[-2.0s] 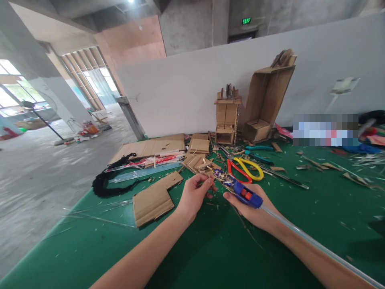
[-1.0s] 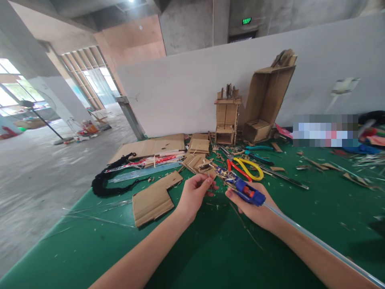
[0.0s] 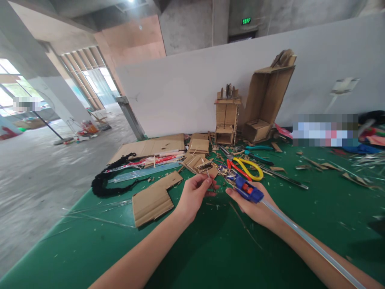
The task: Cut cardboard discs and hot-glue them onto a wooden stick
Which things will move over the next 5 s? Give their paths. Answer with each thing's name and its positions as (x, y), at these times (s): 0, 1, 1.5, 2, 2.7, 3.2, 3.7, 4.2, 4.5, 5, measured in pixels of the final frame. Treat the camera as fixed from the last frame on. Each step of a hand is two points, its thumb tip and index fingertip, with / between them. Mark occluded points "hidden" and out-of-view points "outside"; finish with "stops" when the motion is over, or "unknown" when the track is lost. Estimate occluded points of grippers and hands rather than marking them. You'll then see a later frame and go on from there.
blue hot glue gun: (246, 188) (241, 191) (242, 189) (240, 192) stops
right hand: (227, 190)/(239, 199) (224, 193)/(228, 199) (224, 192)/(235, 202) (222, 194)/(229, 202) (223, 193)/(233, 204) (224, 193)/(230, 200) (224, 192)/(233, 200) (224, 191)/(231, 201) (222, 197)/(226, 202) (223, 193)/(228, 200)

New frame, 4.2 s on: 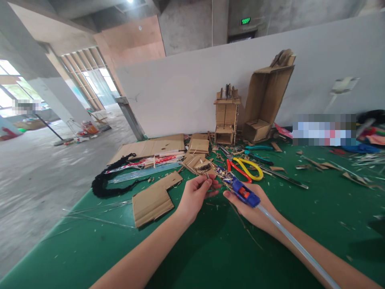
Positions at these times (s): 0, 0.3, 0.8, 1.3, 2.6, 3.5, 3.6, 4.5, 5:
blue hot glue gun: (241, 190) (238, 194) (240, 192) (238, 194) (237, 196) (237, 196) (238, 195) (247, 185) (235, 199)
right hand: (223, 192)/(231, 201) (222, 197)/(226, 202) (223, 193)/(228, 200) (222, 198)/(221, 198) (221, 197)/(224, 203) (222, 196)/(227, 204) (222, 196)/(228, 203) (227, 185)/(236, 194) (223, 197)/(227, 204)

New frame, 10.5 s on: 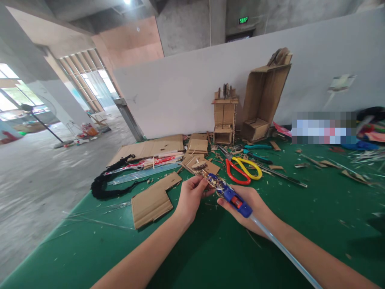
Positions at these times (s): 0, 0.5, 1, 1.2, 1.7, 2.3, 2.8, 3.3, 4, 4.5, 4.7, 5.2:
blue hot glue gun: (233, 198) (233, 196) (234, 193) (236, 191) (235, 192) (233, 198) (233, 194) (230, 200) (229, 202) (230, 201) (230, 201) (232, 195)

